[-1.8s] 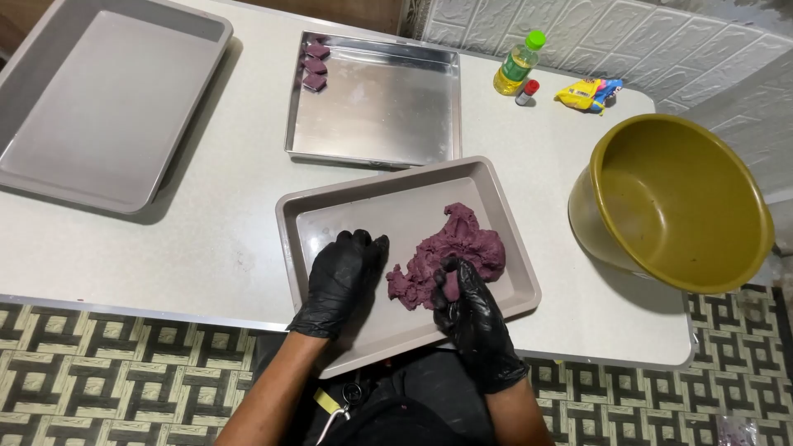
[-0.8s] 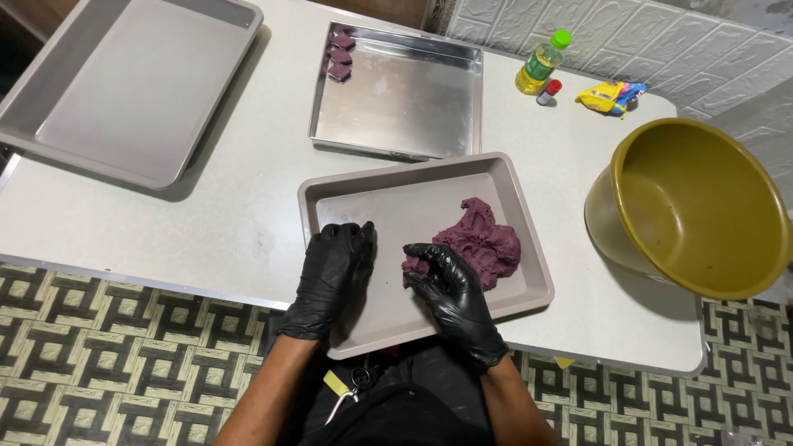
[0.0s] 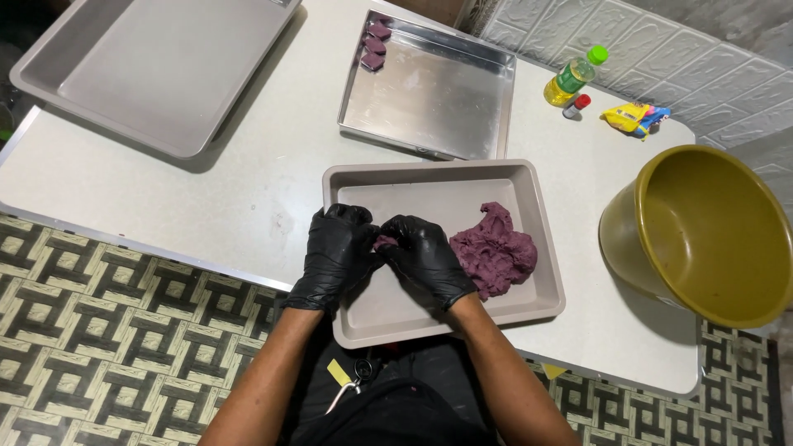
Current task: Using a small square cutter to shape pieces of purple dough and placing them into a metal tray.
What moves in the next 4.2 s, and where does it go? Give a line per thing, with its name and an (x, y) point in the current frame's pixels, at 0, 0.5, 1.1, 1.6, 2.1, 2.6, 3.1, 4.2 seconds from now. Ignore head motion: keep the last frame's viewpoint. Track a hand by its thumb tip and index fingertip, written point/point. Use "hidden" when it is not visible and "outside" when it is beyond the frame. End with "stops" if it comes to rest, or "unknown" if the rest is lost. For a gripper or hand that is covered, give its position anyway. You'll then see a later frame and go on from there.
right hand: (377, 248)/(378, 236) (391, 246)/(389, 248) (402, 240)/(398, 232) (407, 247)/(409, 245) (390, 273)/(394, 233) (393, 264)/(396, 221) (388, 262)/(386, 237) (377, 267)/(392, 229)

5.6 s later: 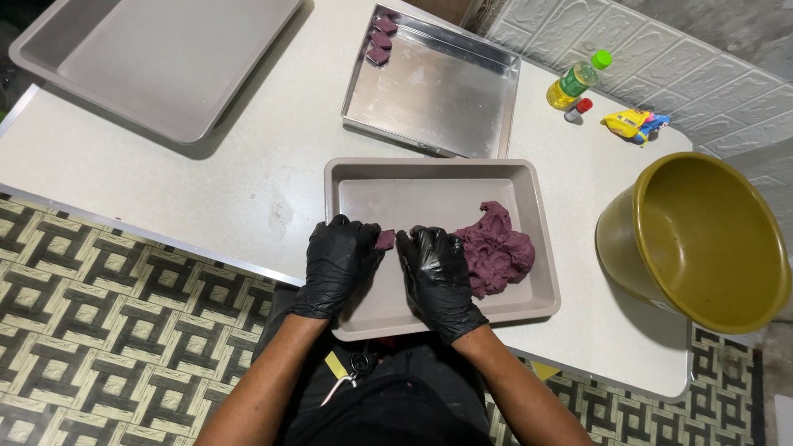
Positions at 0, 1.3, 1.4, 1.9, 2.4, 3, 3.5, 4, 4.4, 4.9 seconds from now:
left hand: (376, 258)/(376, 237) (374, 253)/(372, 240) (377, 249)/(378, 233) (376, 249)/(373, 228) (398, 284)/(384, 237) (404, 287)/(388, 227) (400, 292)/(394, 225) (384, 282)/(368, 231) (386, 280)/(373, 229) (379, 274)/(370, 229)
right hand: (400, 260)/(395, 233) (386, 257)/(397, 215) (385, 259)/(389, 221) (385, 268)/(390, 223) (392, 259)/(394, 223) (395, 257)/(394, 225) (393, 251)/(396, 222) (385, 266)/(379, 229) (388, 266)/(389, 224) (388, 269)/(384, 228)

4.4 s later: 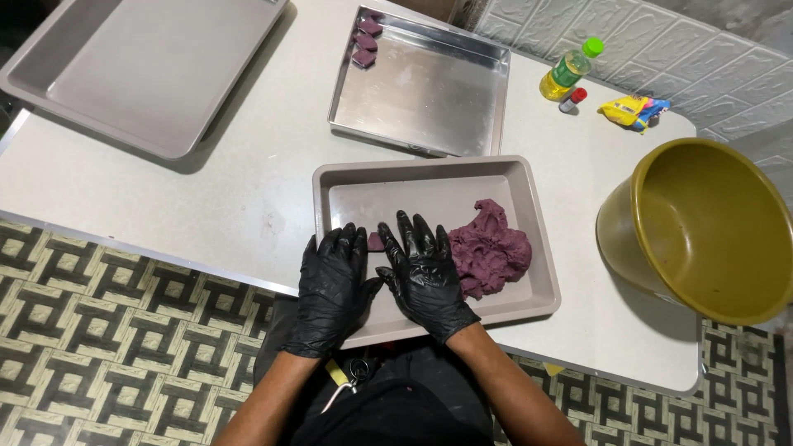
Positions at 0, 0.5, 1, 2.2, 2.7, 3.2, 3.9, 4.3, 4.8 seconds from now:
left hand: (380, 285)/(364, 234) (372, 279)/(361, 234) (375, 277)/(366, 228) (371, 262)/(371, 212) (369, 251)/(365, 232) (374, 247)/(372, 230) stops
right hand: (380, 271)/(379, 229) (381, 274)/(374, 233) (382, 273)/(383, 229) (407, 235)/(407, 223) (390, 260)/(393, 223) (385, 253)/(390, 231) (382, 244)/(388, 216) stops

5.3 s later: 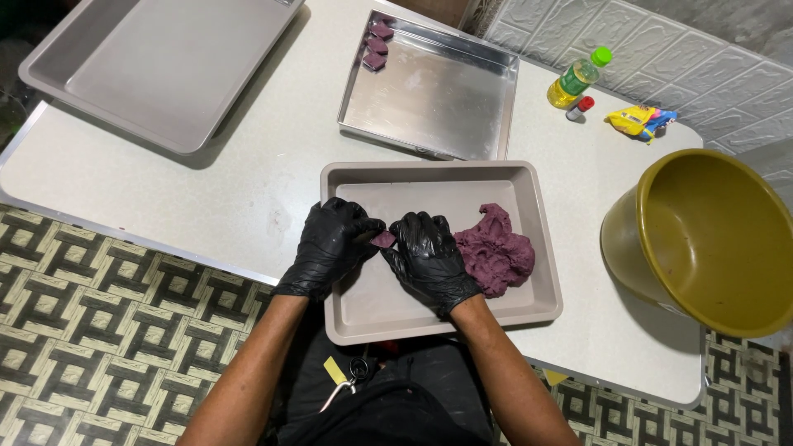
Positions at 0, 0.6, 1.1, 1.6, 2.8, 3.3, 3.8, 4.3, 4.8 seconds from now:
small square metal cutter: (383, 240) (382, 239) (383, 227) (388, 225) (299, 207) stops
small purple dough piece: (383, 239) (382, 238) (381, 237) (379, 241) (376, 239) (379, 243) (373, 246) (406, 177) (388, 88)
left hand: (380, 244)/(379, 229) (379, 247)/(379, 227) (371, 232)/(379, 203) (385, 216)/(388, 215) (293, 204)/(290, 201) (294, 205)/(290, 202) (295, 205)/(290, 203) (296, 203)/(294, 204) (294, 199)/(289, 199)
right hand: (388, 243)/(393, 216) (388, 244)/(396, 213) (390, 240)/(396, 223) (384, 244)/(393, 213) (383, 246)/(377, 230) (387, 251)/(383, 225) (376, 257)/(370, 242) (396, 184)/(398, 158) (382, 82)/(387, 72)

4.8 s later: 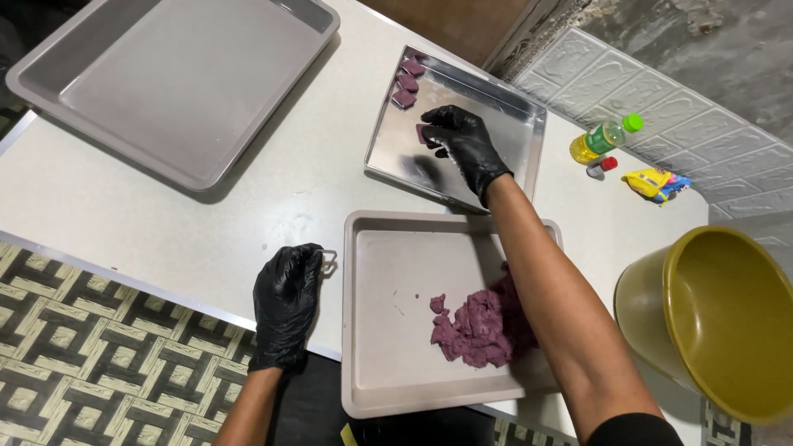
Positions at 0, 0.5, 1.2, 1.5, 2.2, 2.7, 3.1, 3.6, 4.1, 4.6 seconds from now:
small purple dough piece: (423, 134) (393, 111) stops
right hand: (419, 129)/(424, 117) (391, 108)/(392, 103) (394, 104)/(392, 103) (400, 106)/(398, 94) (406, 97)/(399, 94) (432, 121)/(414, 102) (408, 129)/(399, 95) (445, 143)/(446, 124) (428, 304)/(437, 292) (406, 312)/(405, 304)

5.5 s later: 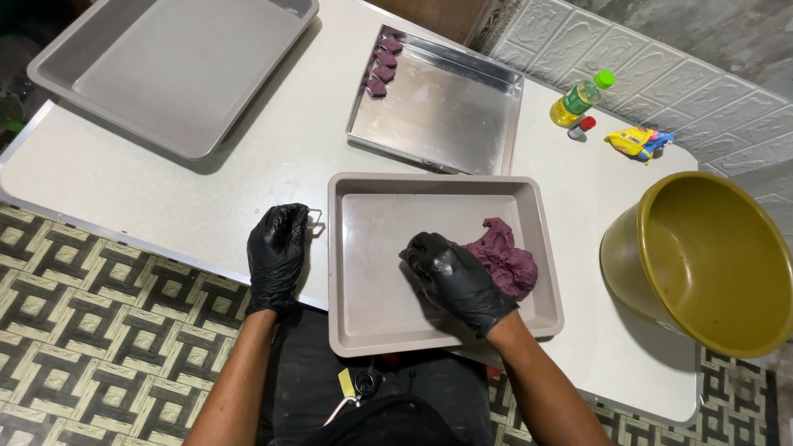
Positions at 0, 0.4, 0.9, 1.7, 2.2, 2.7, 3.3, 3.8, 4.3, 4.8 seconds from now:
small square metal cutter: (312, 217) (314, 217) (325, 225) (383, 257) (384, 267) (382, 265) (384, 264) (387, 264) (384, 267) (383, 270)
small purple dough lump: hidden hidden (452, 271) (411, 253) (456, 252) (408, 273) (480, 275) (418, 274) (415, 287) (416, 275)
left hand: (306, 213)/(304, 215) (308, 213)/(305, 213) (314, 216)/(316, 217) (386, 254)/(377, 258) (381, 255)/(375, 254) (386, 257)/(380, 253) (390, 265)/(383, 258) stops
right hand: (412, 271)/(412, 261) (427, 289)/(444, 259) (443, 283)/(447, 264) (406, 279)/(404, 247) (439, 278)/(454, 226) (400, 290)/(402, 249) (507, 273)/(493, 247) (398, 296)/(404, 268) (418, 289)/(417, 258) (411, 287)/(409, 264)

